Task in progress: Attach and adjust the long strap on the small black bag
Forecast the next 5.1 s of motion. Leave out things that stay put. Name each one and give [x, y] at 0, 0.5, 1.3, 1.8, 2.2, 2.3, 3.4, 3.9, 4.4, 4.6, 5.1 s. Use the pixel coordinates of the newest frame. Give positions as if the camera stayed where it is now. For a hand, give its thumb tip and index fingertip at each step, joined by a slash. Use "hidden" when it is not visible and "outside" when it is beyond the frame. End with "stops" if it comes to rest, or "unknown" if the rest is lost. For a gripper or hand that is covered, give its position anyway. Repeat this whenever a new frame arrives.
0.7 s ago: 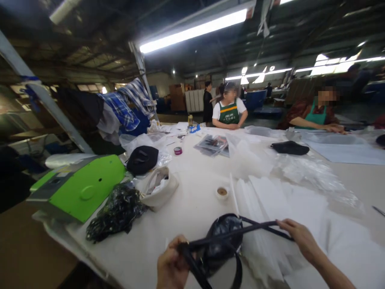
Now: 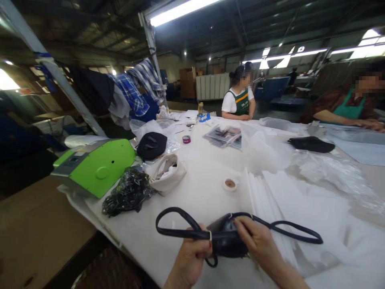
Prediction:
small black bag with long strap: [229, 236] [218, 233] [217, 233] [213, 232] [209, 229] [207, 229] [217, 224] stops
left hand: [206, 241]/[202, 240] [197, 228]/[197, 227] [207, 251]/[206, 235] [205, 246]/[206, 239] [208, 237]/[208, 221] [204, 233]/[208, 223] [195, 218]/[196, 225] [196, 229]/[195, 226] [197, 233]/[198, 224] [196, 231]/[197, 224] [196, 234]/[197, 224]
right hand: [242, 221]/[238, 226] [268, 221]/[265, 207] [215, 221]/[214, 222] [210, 216]/[210, 214] [205, 219]/[206, 216] [205, 221]/[206, 216] [207, 239]/[204, 229] [206, 226]/[208, 229] [202, 222]/[208, 227] [201, 226]/[207, 229] [201, 229]/[205, 233]

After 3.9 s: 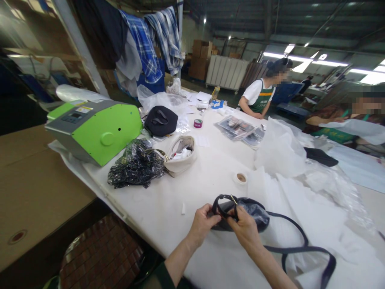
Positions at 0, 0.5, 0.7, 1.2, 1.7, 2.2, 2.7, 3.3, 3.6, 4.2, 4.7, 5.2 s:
left hand: [221, 217]/[218, 214] [217, 220]/[218, 212] [218, 218]/[218, 212] [218, 222]/[219, 212] [219, 211]/[216, 210] [219, 217]/[219, 214] [220, 207]/[215, 208] [219, 215]/[219, 212] [220, 211]/[223, 212] [214, 205]/[218, 201] [216, 204]/[218, 202] [241, 226]/[238, 208]
right hand: [229, 215]/[229, 218] [224, 211]/[228, 216] [223, 215]/[228, 218] [225, 218]/[227, 222] [223, 217]/[223, 219] [227, 211]/[228, 215] [226, 216]/[226, 222] [228, 212]/[230, 214] [229, 211]/[229, 214] [222, 212]/[219, 209] [224, 207]/[223, 214] [262, 184]/[256, 185]

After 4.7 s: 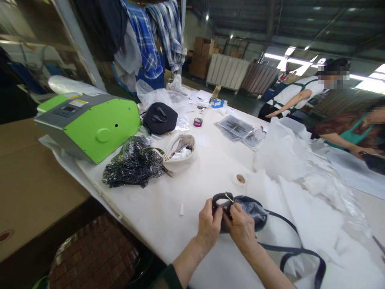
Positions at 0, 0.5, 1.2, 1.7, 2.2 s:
small black bag with long strap: [243, 214] [253, 222] [241, 228] [227, 222] [214, 214]
left hand: [216, 207]/[219, 204] [241, 230]/[239, 211] [212, 228]/[219, 224] [200, 219]/[200, 219] [199, 216]/[203, 210]
right hand: [224, 210]/[224, 217] [269, 189]/[262, 189] [296, 189]/[293, 187] outside outside

